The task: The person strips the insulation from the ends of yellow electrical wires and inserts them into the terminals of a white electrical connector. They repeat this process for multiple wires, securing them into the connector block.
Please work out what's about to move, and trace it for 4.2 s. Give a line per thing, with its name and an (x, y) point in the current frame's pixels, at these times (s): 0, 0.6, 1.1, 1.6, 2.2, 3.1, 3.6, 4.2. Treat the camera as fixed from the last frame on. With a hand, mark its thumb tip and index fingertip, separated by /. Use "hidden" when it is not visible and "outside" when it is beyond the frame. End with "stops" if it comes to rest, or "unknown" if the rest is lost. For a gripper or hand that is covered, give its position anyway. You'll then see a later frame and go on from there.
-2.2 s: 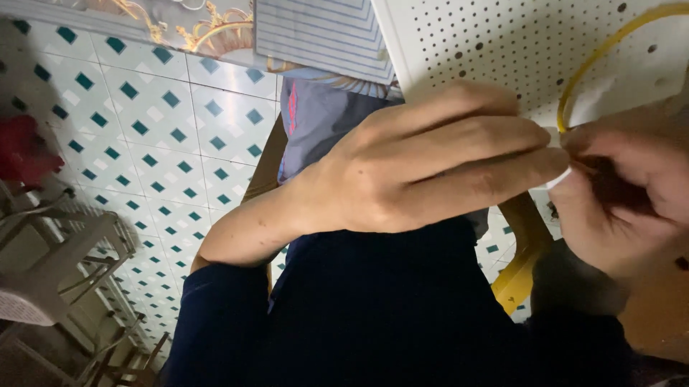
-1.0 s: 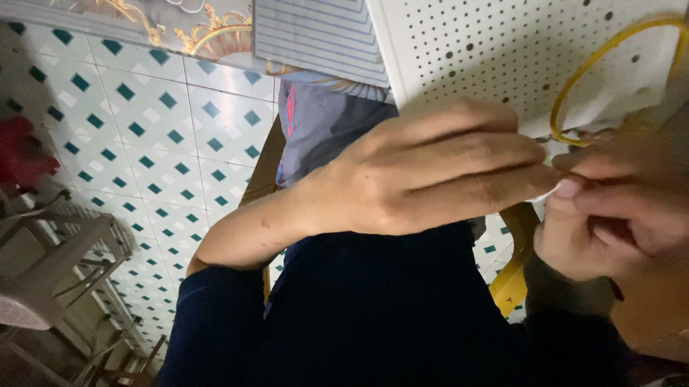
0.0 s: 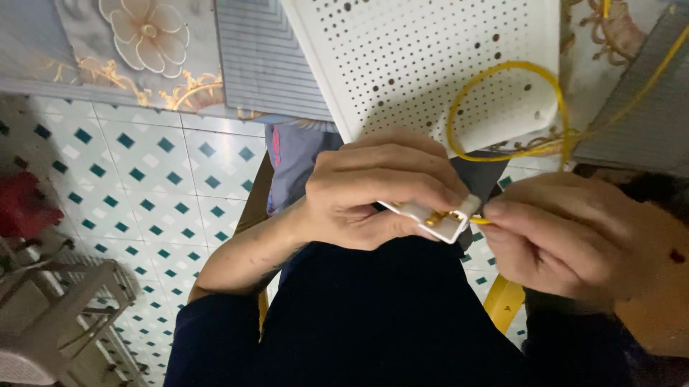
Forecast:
white connector block with brass terminals: (433, 217) (437, 201) (433, 210) (430, 238) (454, 258) (438, 259) (448, 269) (462, 196)
yellow wire with stripped end: (517, 65) (524, 73) (539, 71) (534, 97) (560, 100) (596, 120) (573, 148) (473, 235)
left hand: (437, 234)/(449, 200) (451, 225)/(459, 189) (444, 237)/(448, 194) (445, 240)/(432, 217) (453, 266)/(447, 255) (452, 286)/(446, 239) (463, 275)/(459, 258) (464, 195)/(496, 188)
right hand: (495, 216)/(494, 206) (473, 212)/(498, 199) (486, 227)/(488, 215) (474, 238)/(477, 227) (497, 247)/(489, 251) (523, 300)/(502, 257) (521, 285)/(505, 265) (473, 169)/(469, 196)

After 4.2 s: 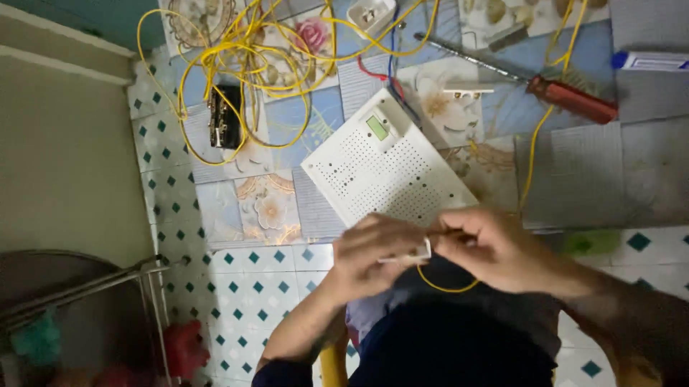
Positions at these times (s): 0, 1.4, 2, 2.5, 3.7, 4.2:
white connector block with brass terminals: (409, 254) (367, 115) (358, 127) (367, 123) stops
yellow wire with stripped end: (458, 290) (403, 219) (424, 195) (425, 199) (480, 214) (458, 169)
left hand: (419, 255)/(427, 246) (392, 142)/(377, 118) (381, 149)/(378, 129) (397, 145)/(381, 123) (340, 118)/(356, 132) (399, 131)/(398, 140)
right hand: (439, 242)/(446, 262) (404, 124)/(401, 128) (417, 129)/(416, 132) (421, 128)/(417, 128) (477, 137)/(490, 155) (405, 121)/(421, 131)

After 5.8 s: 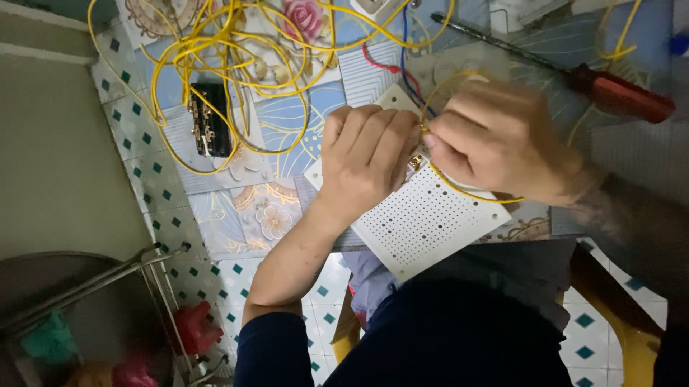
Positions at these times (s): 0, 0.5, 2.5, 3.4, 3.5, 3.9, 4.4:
yellow wire with stripped end: (490, 200) (493, 201) (551, 21) (478, 6) (482, 7) (468, 112) (463, 134)
flat white connector cover: hidden hidden (513, 84) (510, 95) (486, 96) stops
left hand: (414, 123)/(410, 118) (392, 127)/(412, 115) (474, 110)/(502, 103) (447, 110)/(499, 102) (477, 102)/(464, 111) (451, 131)/(422, 90) (457, 143)/(436, 106)
right hand: (433, 120)/(459, 144) (432, 119)/(449, 130) outside/(615, 18) (555, 1)/(529, 1) (538, 26)/(516, 26) (493, 117)/(465, 122) (477, 130)/(470, 151)

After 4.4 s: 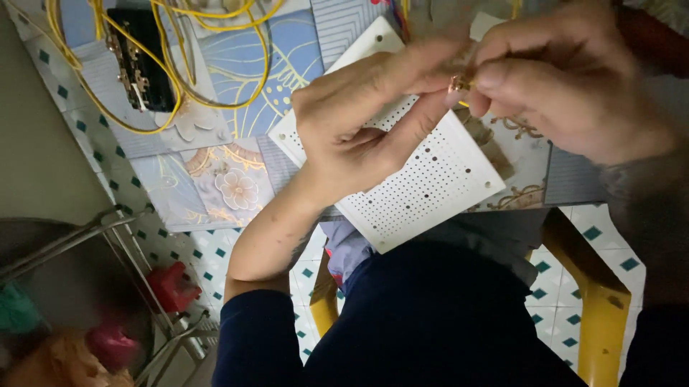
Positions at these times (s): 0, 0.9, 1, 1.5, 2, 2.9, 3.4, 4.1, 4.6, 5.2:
yellow wire with stripped end: (467, 85) (455, 100) (457, 102) (466, 106) (480, 109) (463, 104) (456, 103) (469, 106) hidden hidden
left hand: (460, 97)/(441, 43) (430, 56)/(429, 47) (433, 51)/(428, 42) (444, 64)/(450, 40) (438, 87)/(446, 80) (447, 71)/(449, 63) (442, 80)/(444, 81) (456, 92)/(441, 49) (453, 94)/(452, 79) (457, 77)/(451, 78)
right hand: (481, 80)/(470, 107) (435, 35)/(433, 43) (426, 54)/(438, 38) (428, 36)/(442, 50) (442, 76)/(468, 66) (429, 60)/(457, 62) (433, 72)/(453, 67) (451, 69)/(469, 83) (458, 96)/(482, 72) (468, 93)/(469, 103)

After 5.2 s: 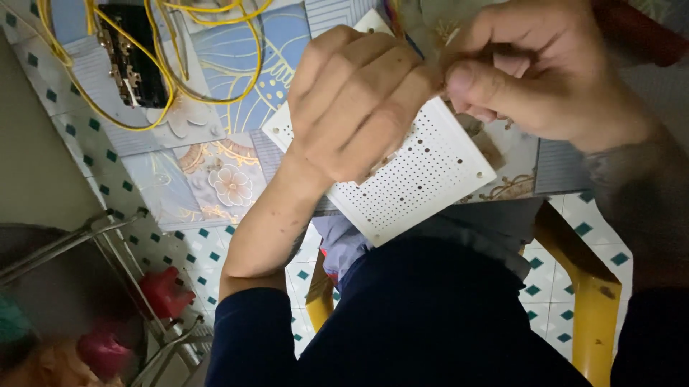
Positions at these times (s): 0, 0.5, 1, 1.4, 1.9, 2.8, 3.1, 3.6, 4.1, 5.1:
yellow wire with stripped end: hidden hidden hidden (398, 25) (437, 95) (429, 64) (438, 83) (421, 67) (422, 69) (424, 73)
left hand: (435, 70)/(430, 71) (435, 89)/(437, 95) (429, 75)/(416, 98) (438, 79)/(433, 84) (427, 61)/(424, 56) (406, 64)/(421, 63) (418, 90)/(434, 80) (400, 108)/(412, 95) (419, 87)/(423, 70) (423, 108)/(363, 85)
right hand: (449, 88)/(451, 97) (439, 107)/(433, 99) (440, 100)/(430, 83) (442, 87)/(442, 72) (439, 38)/(441, 37) (423, 66)/(449, 52) (422, 86)/(444, 63) (415, 79)/(418, 75) (415, 71)/(430, 77) (419, 85)/(436, 95)

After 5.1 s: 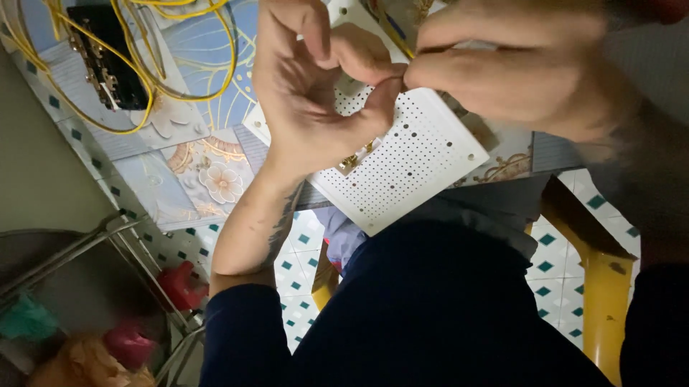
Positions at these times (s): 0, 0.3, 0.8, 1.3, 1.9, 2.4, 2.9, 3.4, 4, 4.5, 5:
yellow wire with stripped end: (401, 43) (465, 65) (413, 106) (374, 138) (375, 135) (356, 141) (378, 160) (423, 123) (423, 132) (424, 139) (399, 145)
left hand: (403, 82)/(330, 60) (398, 80)/(352, 38) (360, 69)/(366, 87) (352, 158)/(347, 162) (360, 170)/(352, 179) (359, 156)/(345, 162) (345, 168)/(361, 173) (367, 132)/(377, 140) (386, 163)/(357, 118) (353, 158)/(349, 139) (356, 156)/(350, 147)
right hand: (398, 57)/(418, 66) (387, 81)/(402, 79) (387, 62)/(402, 68) (381, 132)/(385, 129) (381, 118)/(397, 112) unknown

